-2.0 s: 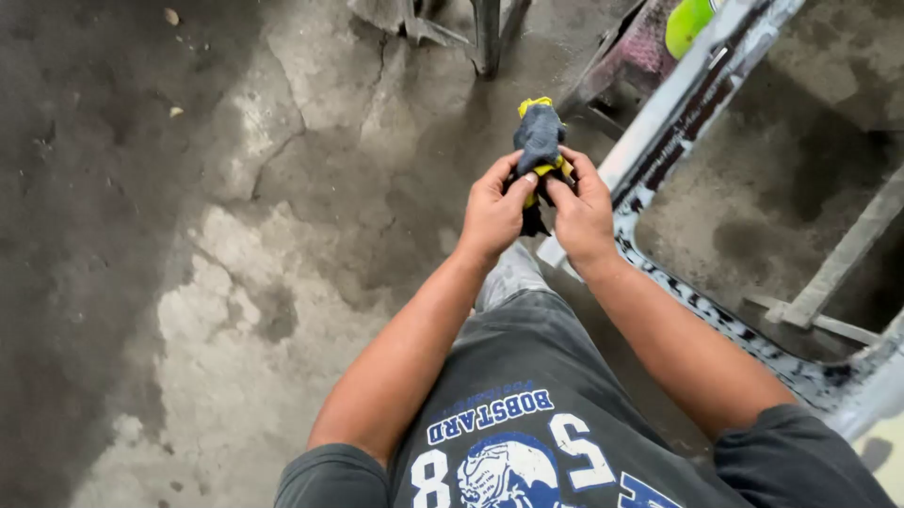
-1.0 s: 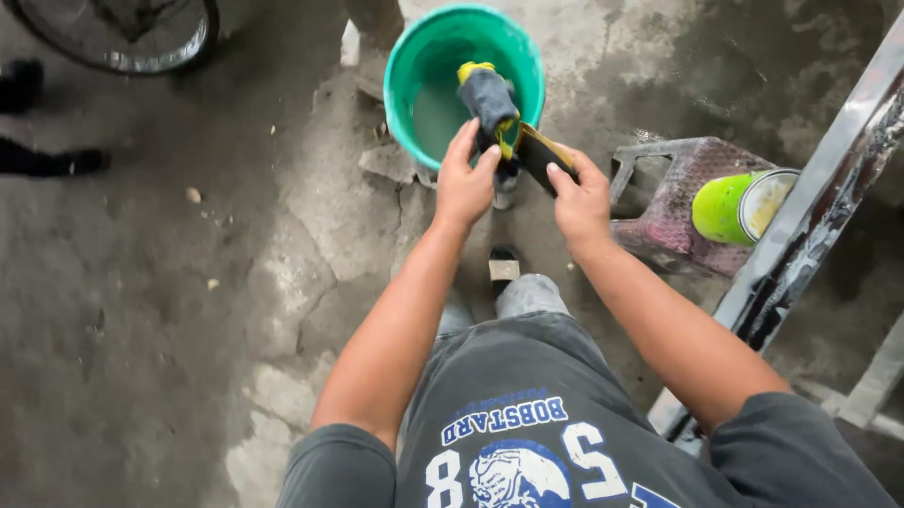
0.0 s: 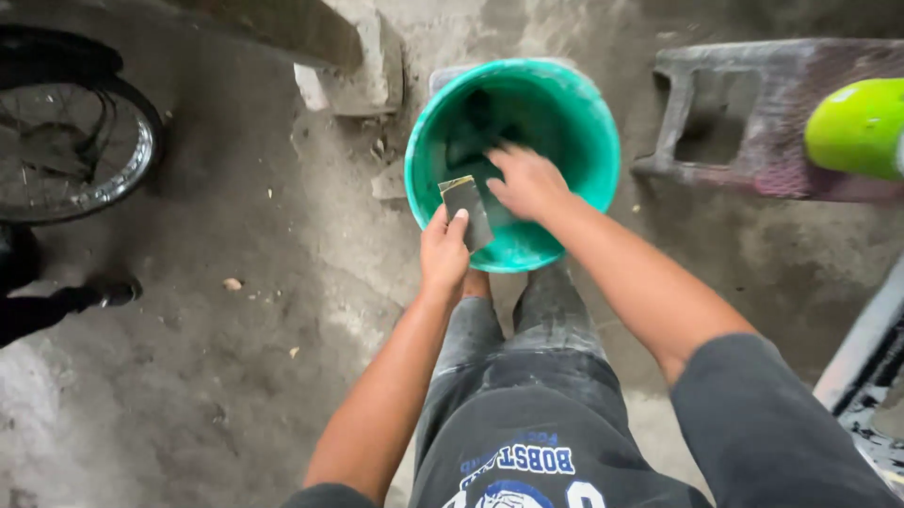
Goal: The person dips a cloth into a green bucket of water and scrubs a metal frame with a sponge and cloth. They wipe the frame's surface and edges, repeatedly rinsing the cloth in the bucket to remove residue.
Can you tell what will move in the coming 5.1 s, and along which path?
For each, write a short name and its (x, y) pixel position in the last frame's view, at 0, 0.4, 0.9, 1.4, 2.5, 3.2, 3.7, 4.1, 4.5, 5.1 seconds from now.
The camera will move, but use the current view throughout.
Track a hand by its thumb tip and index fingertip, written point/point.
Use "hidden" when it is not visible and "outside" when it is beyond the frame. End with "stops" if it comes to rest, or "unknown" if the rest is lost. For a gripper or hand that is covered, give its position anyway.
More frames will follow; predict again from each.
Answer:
gray and yellow cloth: (476, 130) (490, 169) (508, 223) (490, 189) (547, 229) (729, 416) (748, 432) (757, 377) (725, 483) (765, 447)
dark yellow-edged sanding pad: (465, 212) (479, 212) (469, 186) (461, 182) (559, 230) (729, 385) (690, 371) (694, 337) (789, 360) (754, 346)
left hand: (464, 213)/(471, 194) (479, 216)/(487, 197) (473, 204)/(480, 188) (462, 196)/(460, 188) (557, 253)/(566, 235) (724, 393)/(724, 394) (689, 379)/(687, 374) (690, 343)/(691, 336) (783, 354)/(800, 356) (736, 359)/(765, 336)
right hand: (491, 185)/(488, 151) (521, 221)/(521, 211) (515, 226)/(507, 217) (504, 165)/(511, 180) (554, 234)/(542, 227) (747, 429)/(742, 413) (718, 409)/(765, 440) (739, 381)/(779, 388) (704, 468)/(724, 483) (749, 444)/(769, 453)

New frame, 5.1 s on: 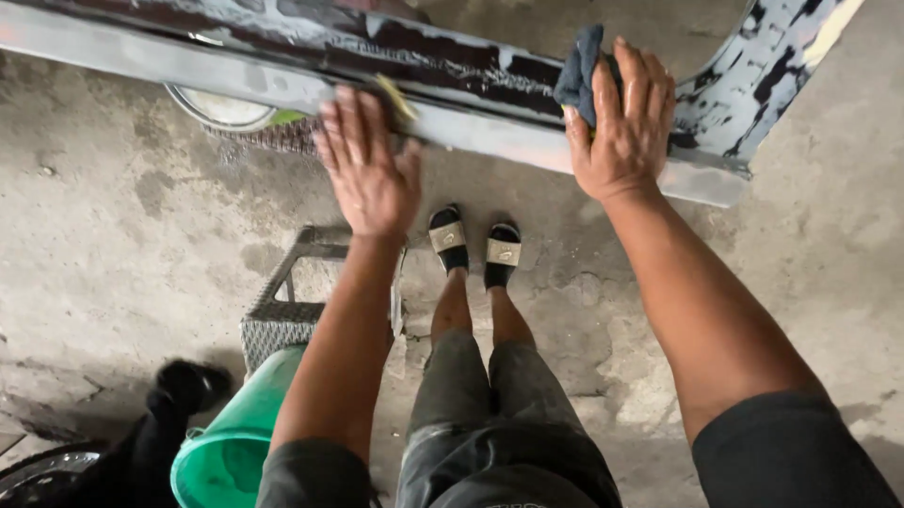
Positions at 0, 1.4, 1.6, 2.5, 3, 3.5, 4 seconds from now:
gray and yellow cloth: (585, 78) (574, 79) (530, 102) (541, 107) (539, 104) (539, 105) (545, 98)
dark yellow-edged sanding pad: (386, 109) (417, 112) (411, 101) (383, 46) (398, 42) (464, 77) (502, 100)
left hand: (414, 137)/(363, 92) (434, 146)/(402, 91) (429, 127)/(384, 79) (424, 72)/(359, 15) (440, 69)/(388, 25) (503, 129)/(465, 57) (532, 155)/(513, 82)
right hand: (571, 115)/(599, 68) (569, 120)/(586, 77) (536, 147)/(531, 105) (536, 142)/(542, 94) (535, 140)/(543, 93) (532, 140)/(548, 95) (531, 130)/(555, 87)

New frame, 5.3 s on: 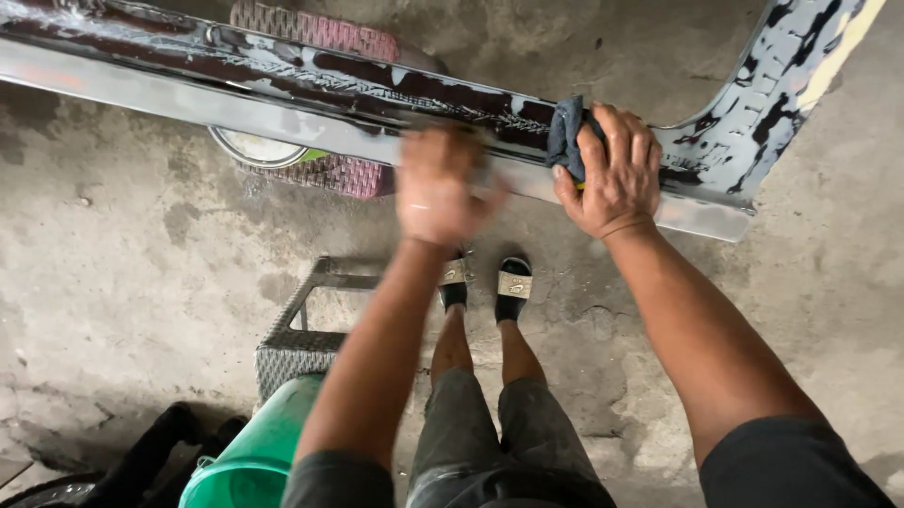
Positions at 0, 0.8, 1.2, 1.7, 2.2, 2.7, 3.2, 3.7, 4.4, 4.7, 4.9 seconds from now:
gray and yellow cloth: (571, 137) (570, 140) (571, 138) (572, 138) (571, 141) (569, 141) (570, 145) (572, 148) (550, 142) (653, 129) (659, 125)
dark yellow-edged sanding pad: (466, 147) (500, 140) (534, 150) (538, 149) (540, 149) (532, 147) (490, 135) (471, 136) (466, 133) (597, 166) (491, 128)
left hand: (499, 173)/(478, 141) (487, 148)/(497, 143) (519, 155)/(528, 153) (520, 151)/(523, 144) (516, 152)/(519, 148) (517, 149)/(518, 149) (475, 141)/(480, 136) (455, 141)/(451, 133) (460, 136)/(458, 130) (574, 166)/(579, 161) (472, 131)/(484, 120)
right hand: (557, 169)/(580, 127) (557, 168)/(579, 127) (561, 174)/(581, 129) (561, 174)/(583, 130) (561, 174)/(584, 132) (559, 174)/(582, 131) (558, 176)/(580, 133) (561, 180)/(582, 134) (549, 171)/(564, 147) (639, 156)/(673, 128) (638, 154)/(673, 122)

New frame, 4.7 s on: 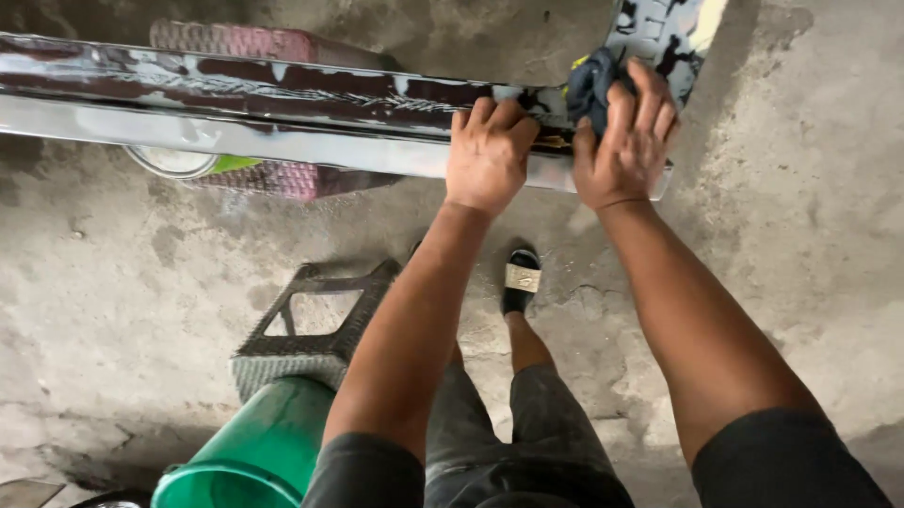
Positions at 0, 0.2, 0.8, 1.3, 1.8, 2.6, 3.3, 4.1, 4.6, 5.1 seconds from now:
dark yellow-edged sanding pad: (541, 138) (429, 113) (429, 121) (482, 140) (500, 134) (487, 139) (559, 146) (457, 139) (556, 154) (548, 153)
left hand: (517, 141)/(522, 135) (409, 120)/(420, 107) (411, 120)/(412, 127) (481, 143)/(495, 150) (480, 154)/(496, 130) (467, 152)/(478, 139) (534, 157)/(540, 143) (437, 149)/(449, 136) (537, 166)/(543, 145) (536, 164)/(536, 148)

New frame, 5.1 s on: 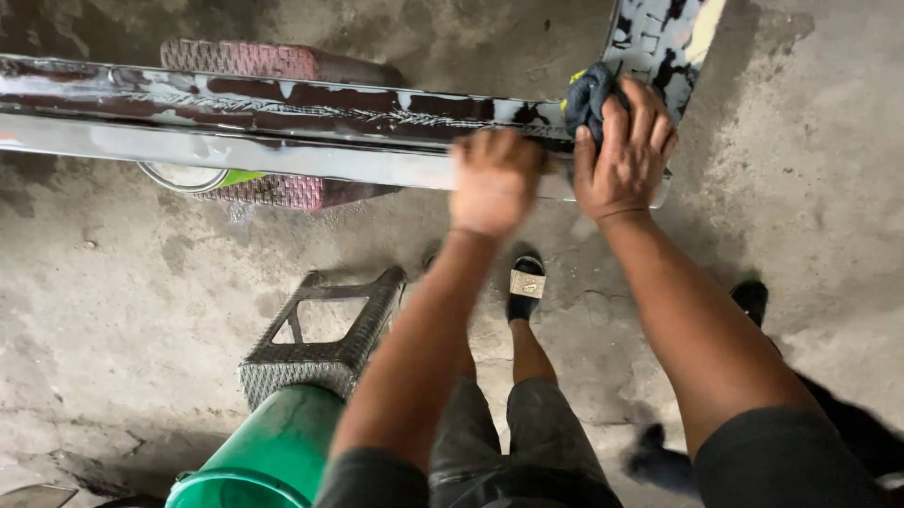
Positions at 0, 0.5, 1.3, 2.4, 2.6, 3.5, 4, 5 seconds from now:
gray and yellow cloth: (590, 100) (595, 102) (598, 101) (349, 156) (499, 164) (496, 115) (489, 116) (487, 107)
dark yellow-edged sanding pad: (541, 161) (382, 139) (417, 152) (190, 151) (201, 146) (223, 143) (412, 157) (267, 142)
left hand: (529, 172)/(529, 157) (381, 138)/(368, 132) (401, 167)/(398, 137) (198, 170)/(174, 137) (206, 168)/(180, 134) (217, 155)/(216, 138) (390, 164)/(401, 155) (237, 149)/(261, 130)
right hand: (580, 131)/(607, 96) (583, 130)/(609, 92) (590, 133)/(610, 101) (369, 186)/(354, 165) (498, 194)/(498, 164) (496, 139)/(514, 115) (486, 143)/(507, 103) (487, 135)/(506, 98)

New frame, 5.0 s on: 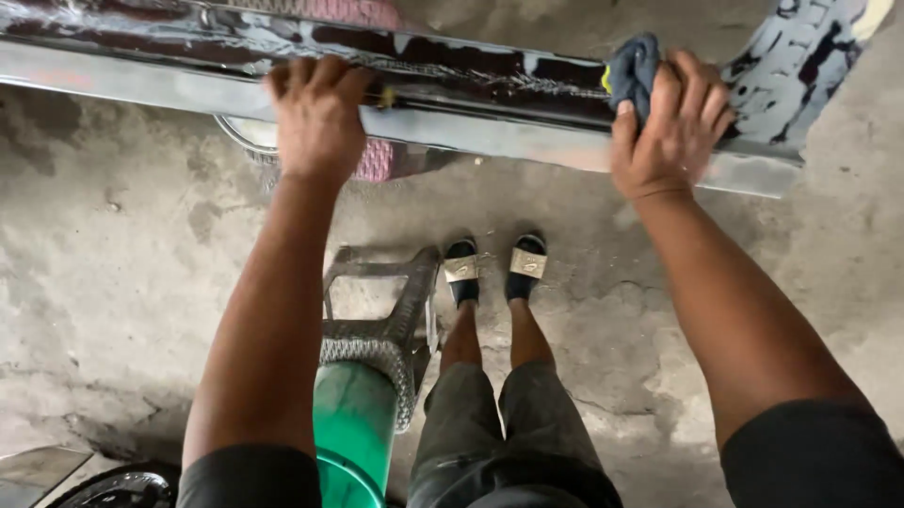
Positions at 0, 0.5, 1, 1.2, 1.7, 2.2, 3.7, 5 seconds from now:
dark yellow-edged sanding pad: (373, 96) (494, 112) (538, 117) (479, 98) (560, 115) (492, 112) (575, 125) (456, 146)
left hand: (342, 100)/(368, 82) (467, 128)/(489, 99) (529, 120)/(523, 107) (455, 116)/(475, 95) (527, 125)/(526, 117) (458, 130)/(472, 99) (552, 142)/(559, 119) (439, 168)/(448, 123)

